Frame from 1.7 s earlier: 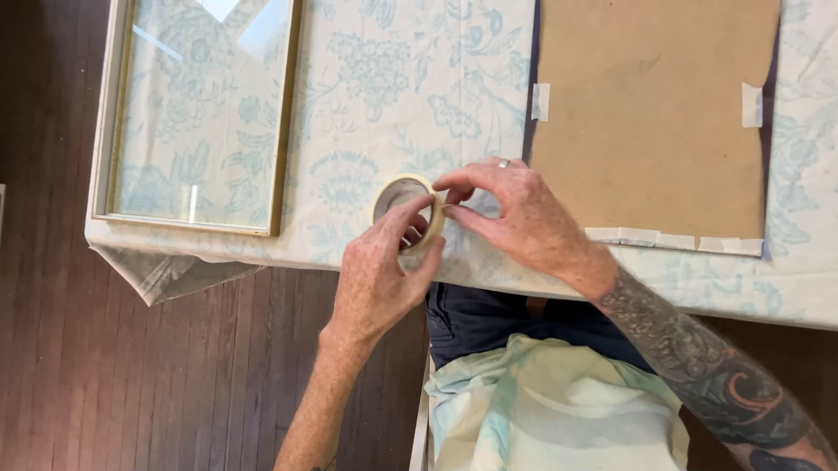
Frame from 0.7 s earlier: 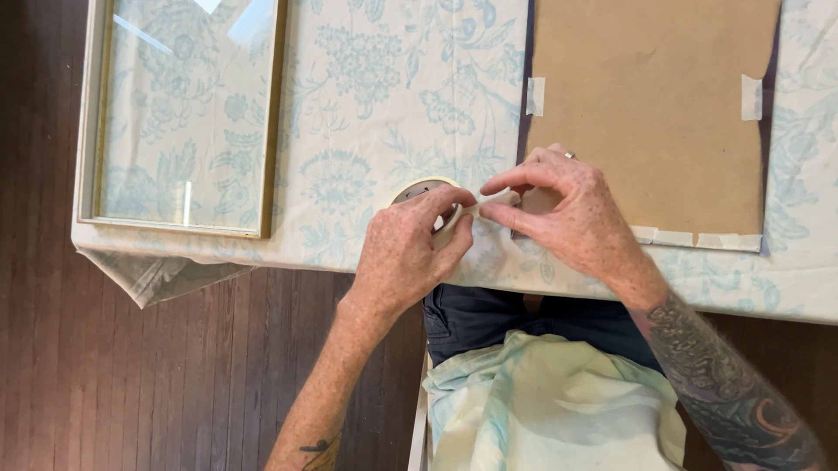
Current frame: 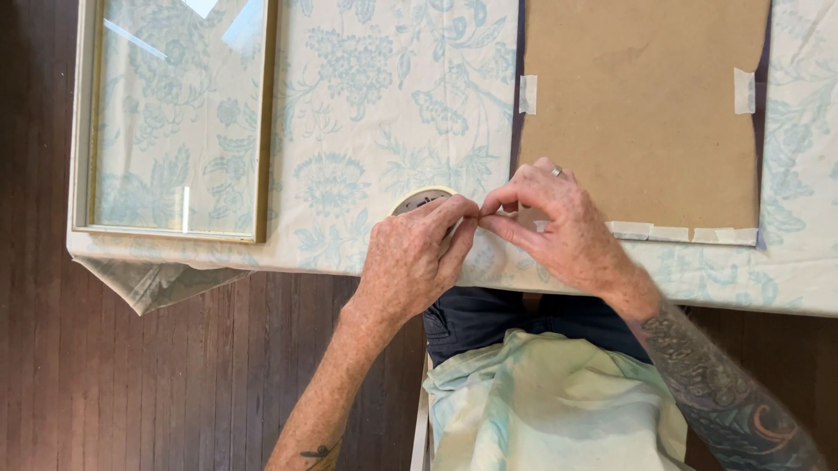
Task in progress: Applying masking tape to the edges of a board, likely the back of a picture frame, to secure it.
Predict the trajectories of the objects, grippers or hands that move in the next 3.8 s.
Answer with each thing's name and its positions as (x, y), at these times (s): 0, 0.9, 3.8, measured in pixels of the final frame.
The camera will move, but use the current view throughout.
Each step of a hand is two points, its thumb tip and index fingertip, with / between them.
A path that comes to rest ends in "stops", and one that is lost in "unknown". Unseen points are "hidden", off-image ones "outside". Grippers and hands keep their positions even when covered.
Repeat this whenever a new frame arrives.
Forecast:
roll of masking tape: (427, 220) (351, 193) (345, 246)
backing board covered in dark paper: (640, 102) (640, 102) outside
short strip of masking tape: (501, 213) (753, 215) hidden
left hand: (475, 216)/(479, 219) (408, 193)/(392, 142) (726, 32)/outside
right hand: (482, 222)/(482, 213) (705, 283)/(765, 206) unknown

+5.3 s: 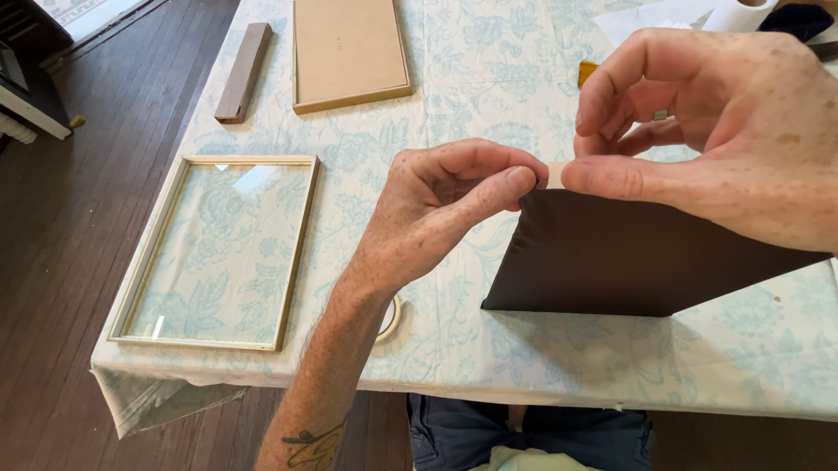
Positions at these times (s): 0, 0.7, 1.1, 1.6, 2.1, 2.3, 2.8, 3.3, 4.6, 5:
backing board covered in dark paper: (628, 246) (623, 248) (623, 248) (625, 248) (626, 248) (626, 248) (628, 250) (634, 250) (647, 256) (643, 256)
left hand: (526, 180)/(543, 175) (525, 178)/(539, 173) (526, 179)/(538, 172) (525, 179)/(537, 173) (525, 180)/(536, 174) (526, 178)/(535, 173) (527, 173)/(531, 165) (544, 186)/(521, 156) (559, 182)/(549, 142) (541, 181)/(543, 133)
right hand: (565, 177)/(591, 140) (560, 179)/(594, 144) (556, 181)/(589, 150) (553, 177)/(584, 146) (553, 177)/(583, 152) (549, 175)/(582, 151) (542, 176)/(582, 143) (546, 181)/(553, 136) (575, 194)/(586, 138) (583, 192)/(583, 126)

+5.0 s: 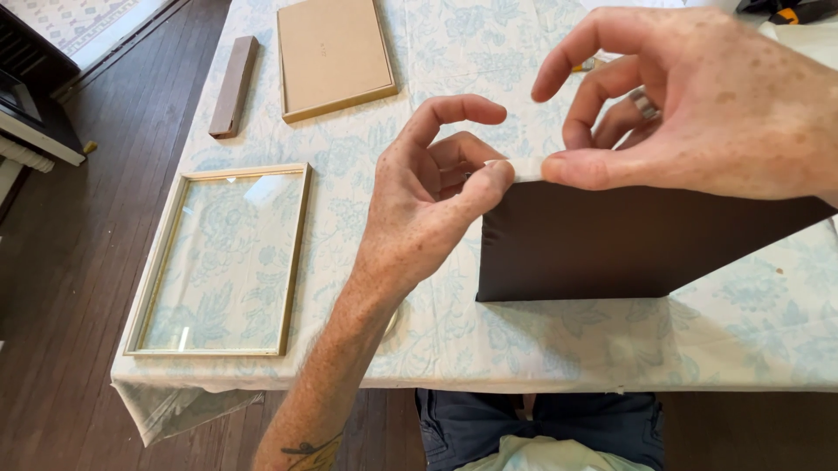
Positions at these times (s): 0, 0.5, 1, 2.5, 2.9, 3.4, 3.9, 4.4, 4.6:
backing board covered in dark paper: (609, 235) (657, 212) (576, 224) (571, 222) stops
short strip of masking tape: (522, 169) (544, 180) hidden hidden hidden hidden hidden hidden hidden
left hand: (500, 168)/(499, 120) (515, 210)/(490, 109) (527, 316)/(527, 308) (512, 327)/(510, 328) (508, 326)/(511, 328) stops
right hand: (549, 175)/(544, 109) (707, 235)/(667, 195) (600, 308)/(585, 296) (520, 330)/(520, 321) (520, 329)/(518, 322) (518, 328)/(515, 320) (517, 327)/(516, 320) stops

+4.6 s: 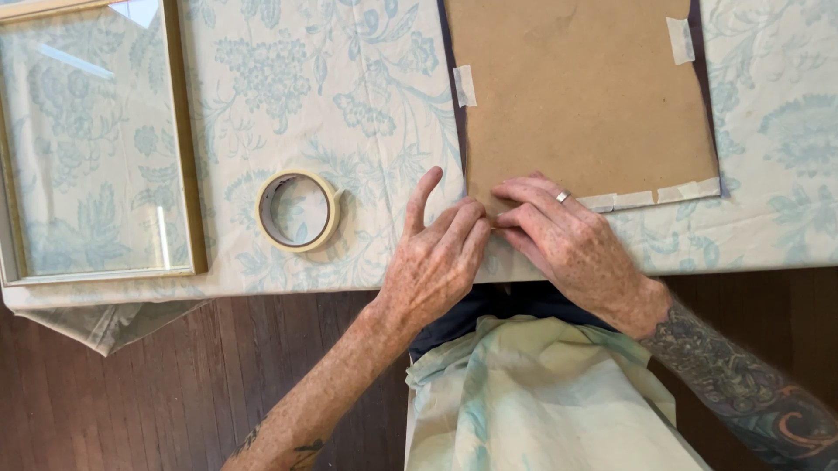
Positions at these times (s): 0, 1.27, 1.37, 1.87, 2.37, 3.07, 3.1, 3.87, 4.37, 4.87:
backing board covered in dark paper: (576, 76) (578, 83) (577, 84) (576, 93) (576, 93) (576, 94) (575, 94) (576, 97) (569, 97) (560, 90)
left hand: (481, 223)/(480, 226) (479, 226)/(474, 224) (478, 225)/(474, 222) (473, 216)/(475, 209) (477, 207)/(479, 201) (494, 217)/(471, 187) (492, 213)/(469, 186) (485, 249)/(481, 223) (483, 248)/(468, 229) (491, 270)/(466, 228)
right hand: (499, 227)/(501, 217) (496, 224)/(506, 220) (493, 225)/(504, 219) (498, 224)/(509, 208) (480, 212)/(512, 205) (492, 218)/(519, 201) (494, 217)/(521, 197) (531, 243)/(509, 213) (533, 248)/(508, 213) (539, 245)/(514, 215)

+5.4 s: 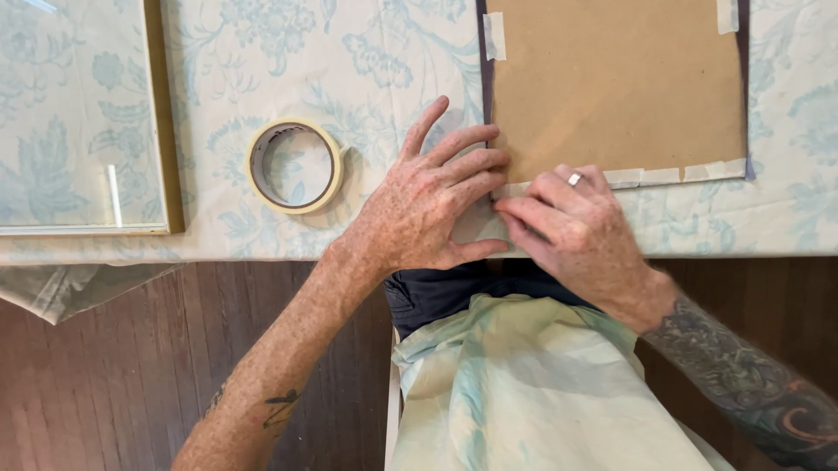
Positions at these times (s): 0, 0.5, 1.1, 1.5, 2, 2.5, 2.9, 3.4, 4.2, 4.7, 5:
backing board covered in dark paper: (614, 55) (618, 51) (627, 32) (628, 23) (632, 24) (636, 10) outside outside (726, 62) (755, 80) (730, 100)
short strip of masking tape: (512, 191) (513, 193) (529, 193) (539, 193) (535, 195) (493, 162) hidden hidden hidden hidden hidden
left hand: (511, 247)/(501, 182) (517, 243)/(508, 180) (564, 242)/(558, 187) (553, 213)/(535, 139) (511, 112)/(470, 79) (443, 60)/(441, 11) outside outside outside (530, 55)/outside outside
right hand: (504, 212)/(505, 207) (514, 210)/(514, 208) (656, 223)/(659, 184) (658, 203)/(684, 140) (730, 106)/(756, 50) (781, 69)/(801, 26) outside outside outside outside outside

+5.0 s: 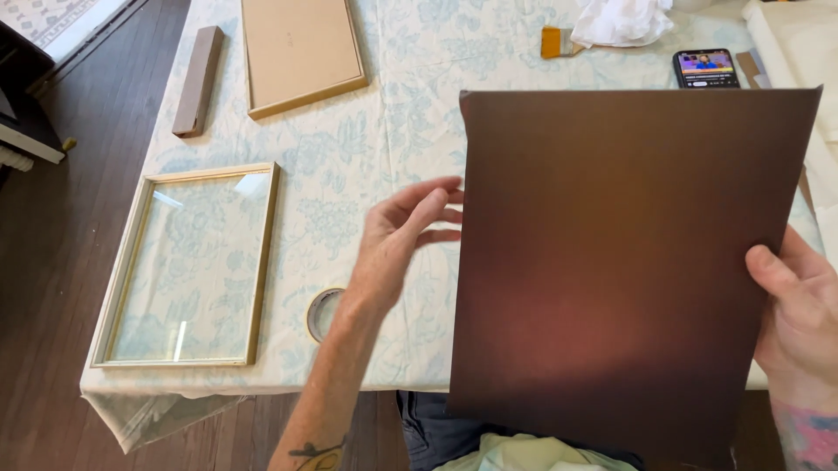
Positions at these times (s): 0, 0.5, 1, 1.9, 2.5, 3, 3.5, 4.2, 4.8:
backing board covered in dark paper: (618, 262) (619, 267) (620, 276) (578, 285) (556, 228) (562, 221) (583, 209) (589, 208) (597, 212)
left hand: (440, 194)/(459, 180) (451, 192)/(475, 190) (466, 192)/(470, 207) (442, 187)/(466, 193) (457, 198)/(468, 204) (459, 217)/(473, 228) (472, 312)/(464, 297) (452, 281)/(449, 273) (463, 293)/(463, 289)
right hand: (756, 246)/(742, 204) (752, 254)/(745, 211) (756, 260)/(747, 214) (706, 253)/(689, 219) (653, 183)/(636, 184) (661, 174)/(642, 172) (696, 169)/(663, 164) (714, 170)/(677, 158) (719, 167)/(685, 155)

